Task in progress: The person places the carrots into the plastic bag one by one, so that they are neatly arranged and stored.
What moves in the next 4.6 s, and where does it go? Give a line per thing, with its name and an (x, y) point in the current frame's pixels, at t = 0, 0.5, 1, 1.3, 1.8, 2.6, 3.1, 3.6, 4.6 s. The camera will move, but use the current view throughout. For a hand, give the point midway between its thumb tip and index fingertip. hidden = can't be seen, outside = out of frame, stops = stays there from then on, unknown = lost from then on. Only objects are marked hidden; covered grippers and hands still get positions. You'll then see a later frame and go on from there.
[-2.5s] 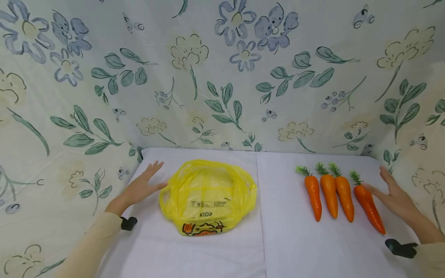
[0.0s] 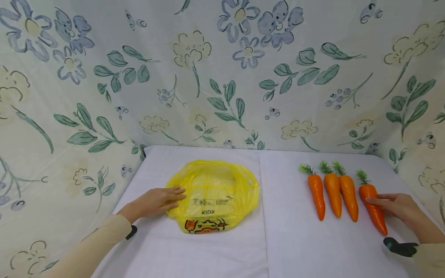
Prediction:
red-orange carrot: hidden (376, 204) (370, 200) (367, 198) (360, 197) (344, 198) (328, 201) (314, 203) (291, 202)

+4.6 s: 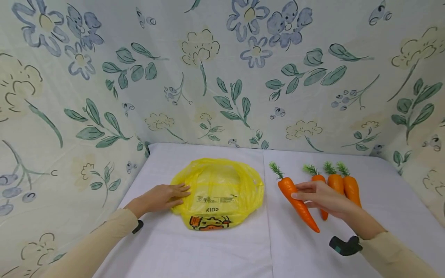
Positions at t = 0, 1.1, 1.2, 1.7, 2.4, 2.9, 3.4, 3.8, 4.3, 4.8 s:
red-orange carrot: (296, 201) (261, 201) (258, 200) (243, 197) (229, 192) (221, 191) (212, 190) (209, 190) (204, 191) (201, 190)
right hand: (297, 192) (258, 195) (255, 195) (241, 193) (227, 189) (221, 188) (213, 187) (210, 188) (206, 188) (204, 184)

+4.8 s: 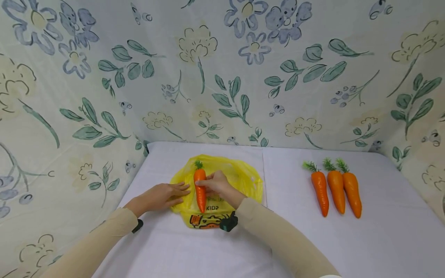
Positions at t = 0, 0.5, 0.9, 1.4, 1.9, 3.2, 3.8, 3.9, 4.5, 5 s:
right hand: (204, 182) (204, 180) (203, 180) (200, 184) (199, 187) (201, 188) (208, 178) (210, 175) (225, 164) (239, 157)

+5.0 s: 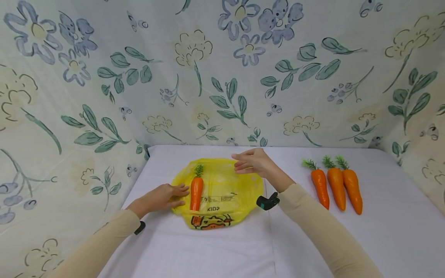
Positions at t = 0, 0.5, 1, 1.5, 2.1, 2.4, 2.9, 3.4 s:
right hand: (238, 157) (254, 153) (271, 152) (289, 153) (312, 154) (324, 155) (343, 159) unknown

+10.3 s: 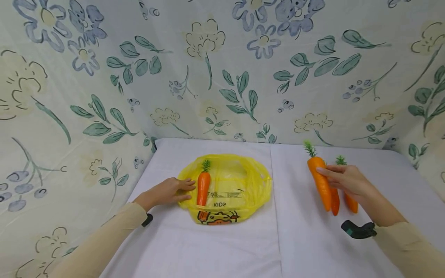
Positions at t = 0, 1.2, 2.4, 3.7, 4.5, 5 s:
orange carrot: (321, 181) (294, 183) (259, 189) (234, 188) (224, 186) (221, 183)
right hand: (328, 169) (297, 171) (258, 178) (232, 182) (225, 179) (222, 177)

